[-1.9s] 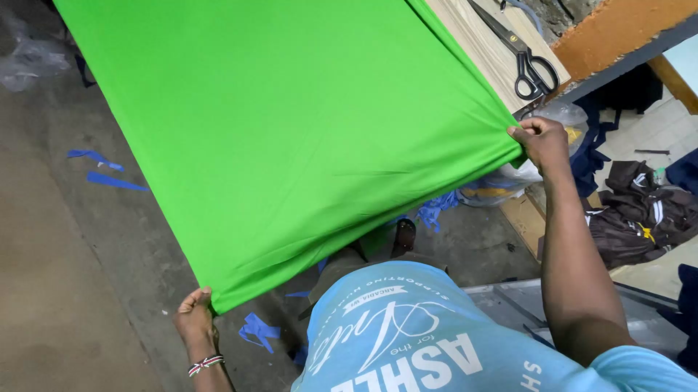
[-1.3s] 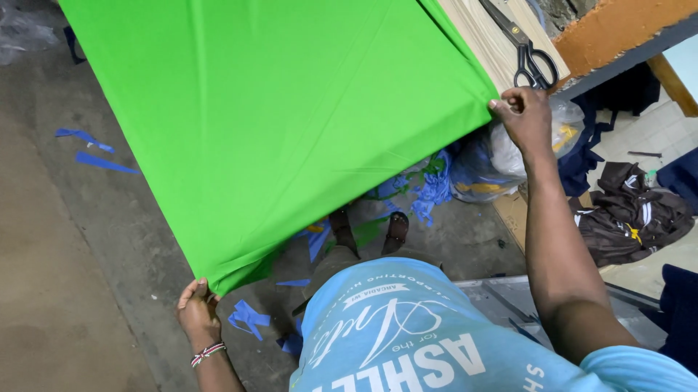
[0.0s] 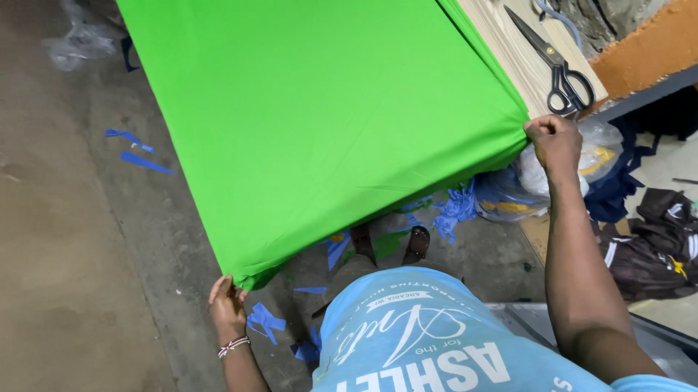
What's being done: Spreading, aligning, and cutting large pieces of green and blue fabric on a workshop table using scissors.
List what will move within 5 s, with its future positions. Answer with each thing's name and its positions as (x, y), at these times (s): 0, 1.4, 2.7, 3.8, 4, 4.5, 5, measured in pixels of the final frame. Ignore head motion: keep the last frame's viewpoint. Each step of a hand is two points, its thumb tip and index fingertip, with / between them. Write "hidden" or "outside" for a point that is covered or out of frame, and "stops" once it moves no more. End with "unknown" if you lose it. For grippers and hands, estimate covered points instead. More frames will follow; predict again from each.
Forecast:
green fabric: (316, 114) (282, 87) (324, 69) outside outside outside (104, 170)
black-handled tailor scissors: (554, 58) (541, 61) (564, 76) (284, 300) (245, 307) (148, 314) (154, 300)
left hand: (230, 278)/(226, 276) (226, 277)/(226, 273) (242, 257)/(232, 249) (248, 247)/(267, 224) (232, 238)/(253, 225) (222, 232)/(242, 224) (227, 258)/(240, 264)
right hand: (527, 125)/(529, 128) (561, 105)/(558, 94) (563, 108)/(568, 111) (289, 316)/(292, 323) (245, 319)/(247, 325) (119, 324)/(123, 327) (124, 302)/(129, 305)

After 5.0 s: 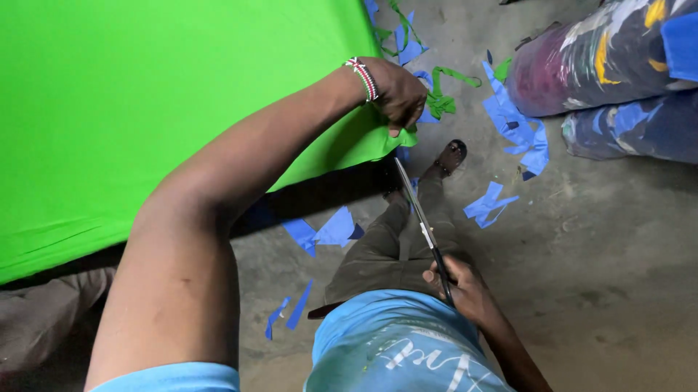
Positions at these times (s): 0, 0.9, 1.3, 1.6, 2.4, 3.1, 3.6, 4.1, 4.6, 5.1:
green fabric: (164, 93) (172, 94) (164, 105) (171, 115) (206, 102) stops
black-handled tailor scissors: (430, 237) (434, 234) (414, 210) (411, 204) (408, 187) (404, 170) (395, 157) (386, 116) (375, 92) (365, 64)
left hand: (390, 138)/(402, 130) (403, 130)/(406, 135) (404, 131)/(408, 134) (407, 127)/(410, 135) (362, 120)/(342, 80) (361, 121)/(342, 82) (357, 120)/(338, 81) (357, 115)/(337, 76) (351, 120)/(333, 74) (358, 142)/(339, 77)
right hand: (427, 275)/(432, 275) (427, 271)/(435, 265) (403, 244)/(413, 244) (402, 235)/(419, 249) (397, 220)/(412, 233) (392, 202)/(408, 218) (386, 191)/(403, 211) (373, 148)/(392, 167) (366, 128)/(384, 145) (354, 102)/(370, 118)

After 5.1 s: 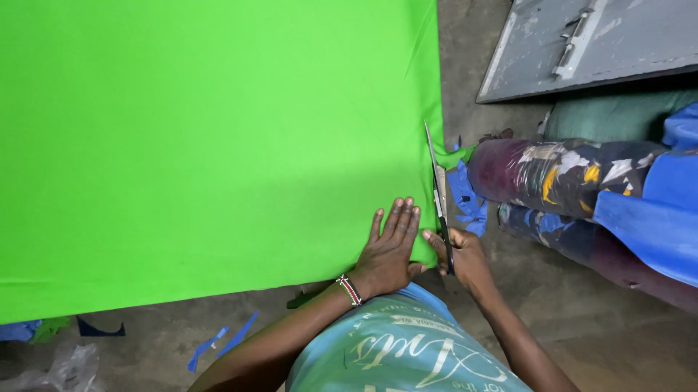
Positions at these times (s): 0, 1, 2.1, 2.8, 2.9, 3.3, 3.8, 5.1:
black-handled tailor scissors: (440, 204) (437, 119) (423, 36) outside outside outside outside outside
left hand: (425, 270)/(418, 210) (431, 262)/(422, 211) (430, 247)/(425, 207) (439, 248)/(433, 209) (439, 246)/(432, 209) (439, 248)/(432, 207) (438, 250)/(434, 205) (421, 154)/(381, 142)
right hand: (425, 233)/(436, 249) (432, 144)/(436, 157) (411, 63)/(418, 92) outside/(427, 7) outside/(422, 6) outside outside outside

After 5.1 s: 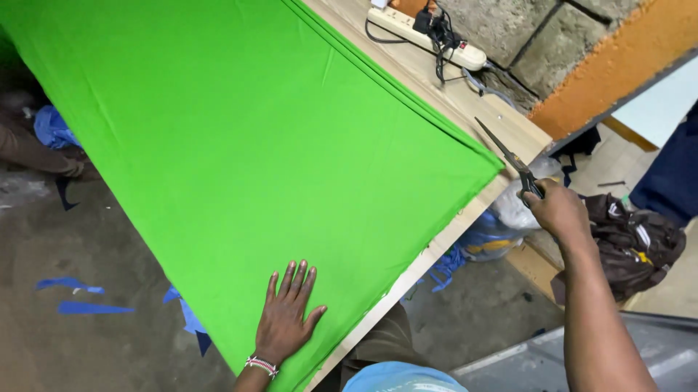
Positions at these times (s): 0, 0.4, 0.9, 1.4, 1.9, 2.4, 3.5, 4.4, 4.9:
green fabric: (262, 163) (262, 163) (262, 163) (262, 163) (262, 163) (310, 156) (275, 163) (276, 168) (275, 170)
black-handled tailor scissors: (517, 164) (504, 121) (501, 109) stops
left hand: (327, 307)/(314, 268) (329, 298)/(317, 259) (410, 184)/(400, 173) (376, 181)/(365, 178) (283, 211)/(244, 297) (380, 166)/(374, 164) (451, 164)/(448, 170) stops
right hand: (523, 195)/(535, 186) (516, 146)/(524, 130) (462, 153)/(477, 133) (475, 146)/(472, 150) (482, 148)/(482, 143) (488, 148)/(484, 153) (480, 150)/(476, 150) (486, 147)/(481, 144) (486, 147)/(482, 143)

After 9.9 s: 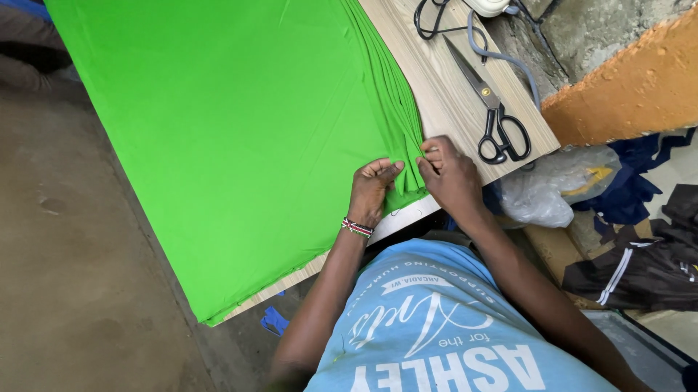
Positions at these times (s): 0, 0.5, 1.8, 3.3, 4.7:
green fabric: (238, 133) (239, 133) (245, 143) (311, 146) (236, 183)
left hand: (402, 165)/(399, 164) (396, 163)/(399, 162) (409, 168)/(409, 164) (215, 303)/(219, 327) (217, 314)/(224, 310)
right hand: (417, 160)/(421, 149) (423, 162)/(424, 149) (432, 164)/(431, 151) (412, 183)/(413, 158) (342, 243)/(354, 212)

